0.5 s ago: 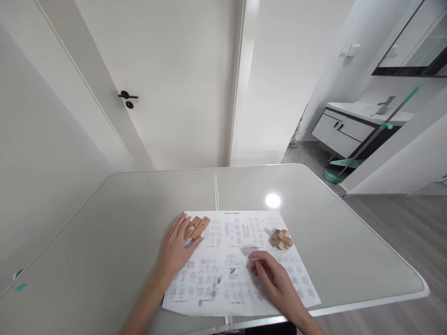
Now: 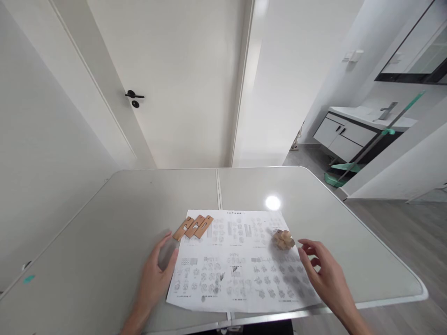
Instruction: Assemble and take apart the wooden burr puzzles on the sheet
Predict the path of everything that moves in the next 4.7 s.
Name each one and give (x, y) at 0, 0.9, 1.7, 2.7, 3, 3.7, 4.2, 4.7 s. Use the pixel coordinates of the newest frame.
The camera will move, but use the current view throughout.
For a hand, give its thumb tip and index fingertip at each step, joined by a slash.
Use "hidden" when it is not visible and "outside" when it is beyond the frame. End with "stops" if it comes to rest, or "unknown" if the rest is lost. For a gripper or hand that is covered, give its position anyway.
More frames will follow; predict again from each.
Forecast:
pale notched wooden puzzle bar: (283, 240) (251, 251) (248, 269) (246, 253) (240, 246) (232, 243) (246, 257) (241, 256)
pale notched wooden puzzle bar: (283, 240) (251, 249) (248, 269) (245, 255) (248, 256) (254, 257) stops
pale notched wooden puzzle bar: (283, 240) (251, 247) (246, 265) (240, 247) (235, 240) (231, 237) (247, 248) (268, 251)
left hand: (176, 250)/(172, 237) (227, 271)/(223, 244) (256, 299)/(261, 259) (255, 262)/(250, 243) (251, 249)/(246, 239) (230, 234)/(237, 232) (254, 263)/(254, 242) (249, 272)/(248, 245)
right hand: (299, 250)/(298, 245) (259, 250)/(257, 254) (250, 284)/(246, 282) (251, 269)/(242, 244) (240, 263)/(252, 232) (253, 265)/(256, 247) (258, 255)/(250, 255) (281, 252)/(275, 256)

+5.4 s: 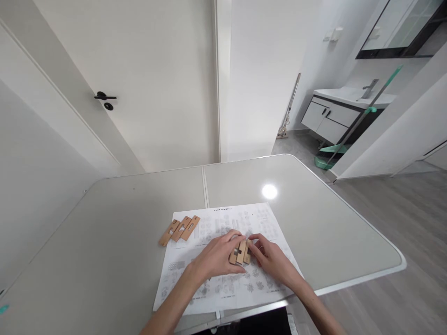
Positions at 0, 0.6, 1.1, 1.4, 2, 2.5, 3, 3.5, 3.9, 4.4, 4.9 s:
flat brown wooden puzzle slat: (169, 233) (169, 233) (169, 233) (169, 233) (169, 233) (169, 233) (169, 233) (169, 233) (169, 233) (169, 233) (175, 224)
pale notched wooden puzzle bar: (235, 254) (226, 254) (170, 267) (176, 263) (179, 268) (185, 273) (189, 271) stops
pale notched wooden puzzle bar: (241, 252) (232, 252) (176, 261) (180, 257) (183, 260) (188, 258) stops
pale notched wooden puzzle bar: (247, 252) (238, 252) (181, 255) (185, 250) stops
left hand: (247, 277)/(252, 242) (240, 269)/(239, 246) (184, 264)/(174, 253) (188, 260)/(175, 250) (188, 267)/(174, 251) (193, 276)/(177, 259) (185, 288)/(170, 269) (167, 289)/(163, 291) (165, 291)/(161, 301) (164, 287)/(158, 283) (186, 236)/(171, 221)
right hand: (249, 243)/(248, 244) (254, 246)/(251, 242) (256, 250)/(252, 246) (256, 250)/(253, 246) (264, 266)/(257, 259) (263, 264)/(257, 258) (264, 264)/(258, 259) (262, 264)/(259, 263) (262, 264)/(260, 262) (261, 261)/(258, 259) (262, 261)/(257, 259)

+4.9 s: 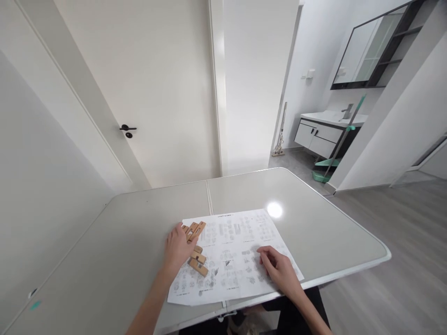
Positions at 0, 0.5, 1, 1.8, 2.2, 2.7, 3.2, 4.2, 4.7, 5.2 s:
flat brown wooden puzzle slat: (184, 229) (188, 225) (220, 229) (231, 238) (228, 234) (237, 240) (237, 239) (235, 243) (234, 243) (230, 242)
flat brown wooden puzzle slat: (191, 230) (194, 227) (226, 230) (238, 236) (233, 233) stops
flat brown wooden puzzle slat: (198, 231) (201, 227) (229, 234) (244, 246) (248, 255) (247, 232) (243, 231) (241, 235) (238, 247) (231, 249)
left hand: (195, 236)/(182, 225) (199, 234)/(189, 221) (227, 238)/(225, 226) (235, 240)/(234, 242) (231, 232)/(230, 245) (236, 240)/(240, 238) (236, 237)/(243, 243) (233, 242)/(241, 246) (232, 240)/(241, 249) (225, 247)/(236, 245)
right hand: (261, 252)/(258, 255) (262, 251)/(257, 254) (263, 251)/(258, 256) (248, 248)/(246, 232) (254, 256)/(257, 256) (253, 232)/(246, 233) (250, 239)/(241, 224) (250, 248)/(239, 228) (244, 256)/(240, 250) (238, 257)/(231, 250)

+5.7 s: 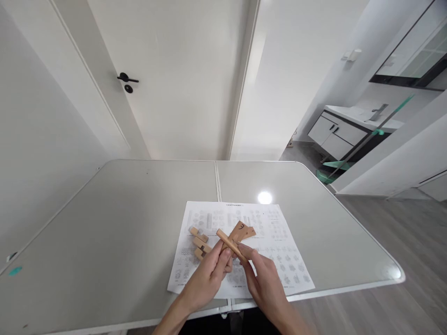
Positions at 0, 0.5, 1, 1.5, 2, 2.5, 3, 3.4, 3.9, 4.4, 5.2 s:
flat brown wooden puzzle slat: (233, 240) (234, 238) (240, 238) (220, 239) (216, 248) (241, 256) (269, 269) (272, 275) (275, 274) (278, 282) (293, 300)
flat brown wooden puzzle slat: (247, 233) (247, 233) (247, 233) (247, 233) (245, 236) (293, 271) (342, 308) (310, 295) (291, 295) (296, 301) (312, 321)
flat brown wooden puzzle slat: (232, 246) (233, 244) (239, 243) (218, 246) (218, 254) (241, 263) (268, 277) (270, 283) (274, 286) (278, 295) (289, 308)
left hand: (231, 249)/(239, 251) (233, 248)/(239, 258) (242, 248)/(247, 258) (224, 252)/(224, 269) (226, 263)/(231, 270) (254, 275)/(258, 268) (287, 296)/(284, 283) (290, 298)/(286, 300) (288, 299)/(267, 262) (297, 312)/(260, 249) (301, 320)/(277, 261)
right hand: (243, 258)/(232, 251) (246, 255)/(237, 244) (254, 256)/(240, 243) (252, 245)/(242, 233) (255, 236)/(251, 239) (297, 274)/(278, 255) (355, 332)/(318, 279) (326, 318)/(291, 266) (305, 314)/(274, 262) (308, 329)/(273, 268) (326, 332)/(284, 285)

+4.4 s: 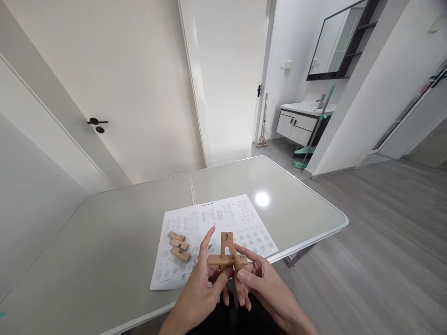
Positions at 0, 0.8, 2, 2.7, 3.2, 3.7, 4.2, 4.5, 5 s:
flat brown wooden puzzle slat: (227, 250) (237, 260) (229, 240) (244, 200) stops
flat brown wooden puzzle slat: (236, 259) (247, 268) (230, 241) (246, 202) stops
flat brown wooden puzzle slat: (227, 261) (234, 267) (227, 239) (244, 203) stops
pale notched wooden puzzle bar: (180, 253) (180, 253) (180, 253) (182, 255) (182, 252) (182, 251) (181, 254) (180, 255) (206, 243)
pale notched wooden puzzle bar: (180, 244) (180, 244) (180, 244) (181, 247) (184, 246) (183, 245) (184, 248) (183, 248) (210, 239)
pale notched wooden puzzle bar: (176, 236) (176, 236) (176, 236) (179, 239) (184, 239) (184, 239) (187, 242) (187, 243) (214, 236)
left hand: (233, 264)/(214, 231) (235, 268)/(227, 236) (208, 254)/(203, 228) (190, 248)/(176, 227) (190, 242)/(181, 228) (192, 241)/(179, 228) (191, 245)/(185, 233) (190, 245)/(186, 233) (217, 242)/(215, 227)
right hand: (237, 271)/(230, 245) (250, 269)/(237, 254) (226, 242)/(223, 231) (238, 203)/(247, 200) (242, 202)/(257, 192) (216, 250)/(217, 225) (227, 244)/(224, 231) (228, 241)/(225, 231) (234, 231)/(232, 231)

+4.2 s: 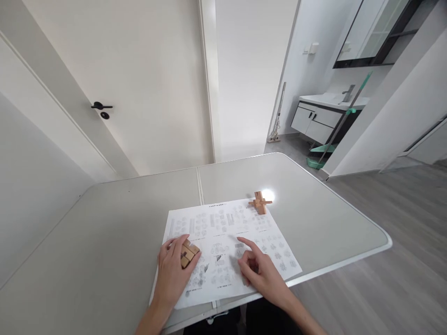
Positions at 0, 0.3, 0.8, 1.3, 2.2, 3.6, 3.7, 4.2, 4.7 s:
pale notched wooden puzzle bar: (184, 261) (184, 262) (214, 251) (223, 246) (216, 234) (216, 220) stops
pale notched wooden puzzle bar: (188, 254) (188, 254) (219, 247) (228, 243) (226, 247) stops
pale notched wooden puzzle bar: (191, 248) (192, 248) (224, 243) (235, 241) (234, 233) (214, 217) stops
left hand: (196, 252)/(190, 237) (195, 252)/(191, 237) (227, 252)/(225, 234) (236, 261)/(228, 229) (223, 244)/(220, 222) (221, 228)/(217, 212) (222, 229)/(218, 213) (221, 233)/(218, 214) (221, 234)/(218, 216)
right hand: (240, 259)/(236, 239) (242, 256)/(237, 240) (250, 244)/(245, 240) (241, 251)/(239, 247) (239, 235)/(242, 240) (221, 217)/(220, 216) stops

